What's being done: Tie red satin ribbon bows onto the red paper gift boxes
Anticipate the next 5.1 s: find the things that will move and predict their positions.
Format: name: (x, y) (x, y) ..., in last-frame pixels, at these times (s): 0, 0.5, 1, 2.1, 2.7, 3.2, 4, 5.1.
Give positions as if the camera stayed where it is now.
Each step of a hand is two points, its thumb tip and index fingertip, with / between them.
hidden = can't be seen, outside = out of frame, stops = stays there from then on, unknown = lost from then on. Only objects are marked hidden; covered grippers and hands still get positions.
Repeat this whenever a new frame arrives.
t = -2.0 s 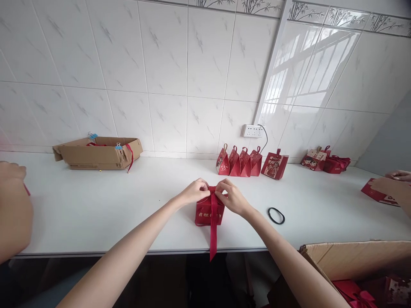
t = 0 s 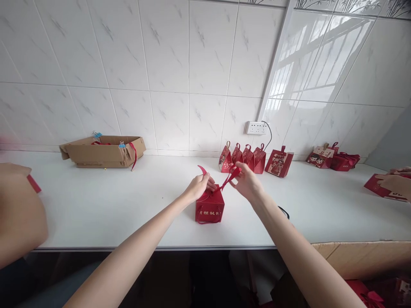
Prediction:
red satin ribbon: (220, 186) (212, 175) (212, 166) (209, 167) (211, 166) (210, 190) (210, 192) (211, 193)
left hand: (211, 173)/(214, 184) (211, 143)/(216, 152) (220, 153)/(213, 150) (213, 161)/(218, 160) (207, 161)/(208, 160) (180, 194)/(179, 196) (198, 190)/(201, 179) (202, 194)/(197, 201)
right hand: (235, 164)/(231, 167) (230, 140)/(225, 148) (219, 145)/(219, 144) (225, 151)/(220, 157) (224, 168)/(222, 171) (254, 196)/(251, 201) (225, 190)/(223, 186) (223, 191)/(229, 199)

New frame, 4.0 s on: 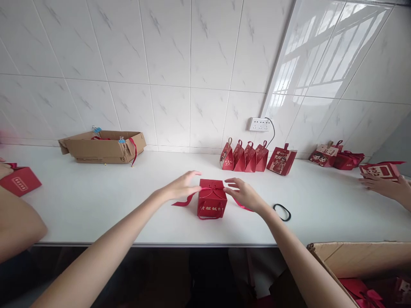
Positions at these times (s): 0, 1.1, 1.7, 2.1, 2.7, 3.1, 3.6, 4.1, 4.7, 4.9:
red gift box with gold lettering: (212, 199) (212, 199) (215, 202) (217, 206) (214, 208) (213, 207) (215, 208) (212, 206) stops
left hand: (199, 188)/(201, 176) (203, 191)/(197, 199) (205, 191)/(202, 198) (211, 192)/(200, 199) (208, 190)/(205, 196) (213, 181)/(213, 181) (217, 187)/(214, 195) (213, 184)/(218, 190) (206, 185)/(204, 194) (202, 188)/(198, 198)
right hand: (226, 188)/(224, 184) (224, 188)/(230, 197) (230, 186)/(232, 192) (214, 184)/(217, 193) (215, 189)/(211, 187) (216, 190)/(212, 193) (216, 186)/(215, 189) (218, 189)/(218, 189) (223, 189)/(221, 196) (226, 191)/(225, 200)

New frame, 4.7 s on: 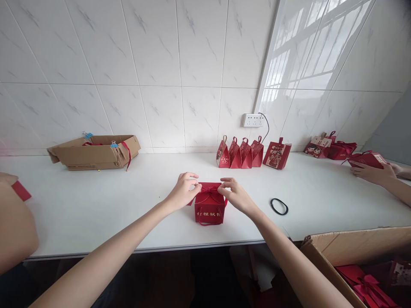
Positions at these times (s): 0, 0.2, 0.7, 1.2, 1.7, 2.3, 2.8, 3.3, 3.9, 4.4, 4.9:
red satin ribbon: (209, 189) (209, 191) (209, 190) (206, 192) (207, 193) (214, 190) (215, 191) (216, 192) (215, 198) (213, 195) (212, 196)
left hand: (202, 185)/(200, 195) (198, 189)/(195, 199) (202, 187)/(197, 192) (196, 183)/(194, 189) (191, 187)/(190, 194) (212, 192)/(213, 197) (215, 191)/(213, 197) (216, 192)/(212, 197) (217, 192)/(211, 198) (202, 180)/(204, 184) (203, 190)/(198, 200)
right hand: (220, 188)/(218, 195) (222, 190)/(222, 198) (217, 188)/(221, 196) (216, 194)/(225, 199) (218, 192)/(218, 198) (222, 190)/(217, 191) (221, 194)/(219, 195) (224, 200)/(222, 209) (221, 196)/(219, 200) (224, 187)/(221, 195) (220, 188)/(221, 197)

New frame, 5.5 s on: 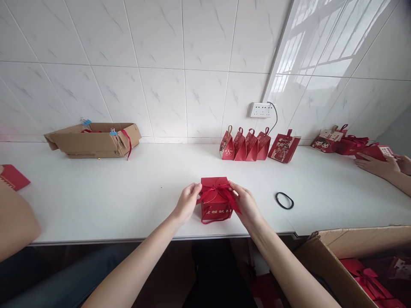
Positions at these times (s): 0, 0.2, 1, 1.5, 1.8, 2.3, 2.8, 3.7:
red satin ribbon: (217, 189) (220, 188) (218, 184) (223, 182) (221, 185) (221, 185) (221, 186) (224, 188)
left hand: (204, 183)/(202, 193) (205, 180)/(202, 192) (211, 179)/(217, 181) (216, 185)/(222, 189) (215, 185)/(222, 190) (216, 183)/(222, 184) (210, 183)/(203, 194) (204, 179)/(203, 180)
right hand: (230, 181)/(228, 187) (231, 182)/(229, 184) (220, 201)/(216, 194) (211, 195)/(208, 199) (219, 203)/(215, 207) (231, 187)/(228, 184) (230, 174)/(229, 184) (242, 199)/(235, 177)

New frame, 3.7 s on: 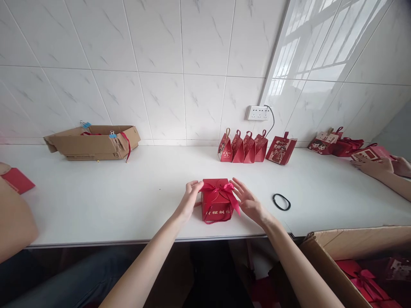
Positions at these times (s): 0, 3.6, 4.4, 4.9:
left hand: (202, 181)/(201, 182) (204, 195)/(206, 194) (172, 167)/(167, 163) (152, 162)/(135, 162)
right hand: (239, 201)/(232, 179) (342, 229)/(346, 225) (221, 151)/(231, 144) (219, 160)/(225, 152)

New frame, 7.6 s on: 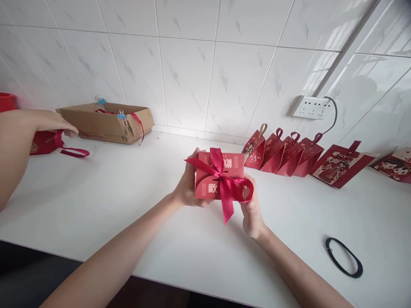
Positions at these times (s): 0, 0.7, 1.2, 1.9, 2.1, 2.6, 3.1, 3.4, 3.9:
small red gift box with bow: (219, 176) (226, 168) (230, 179) (227, 178) (232, 186) (240, 190) (228, 189) (224, 182) (219, 179)
left hand: (216, 200)/(198, 149) (226, 201)/(212, 162) (219, 203)/(214, 158) (216, 195)/(212, 157) (217, 199)/(219, 163) (224, 193)/(222, 162) (221, 200)/(217, 158) (222, 194)/(215, 165) (223, 184)/(209, 161)
right hand: (249, 201)/(237, 173) (249, 176)/(239, 168) (247, 173)/(244, 185) (252, 172)/(245, 173) (256, 172)/(249, 162) (251, 172)/(251, 180) (237, 188)/(244, 191) (233, 191)/(240, 199) (223, 202)/(229, 210)

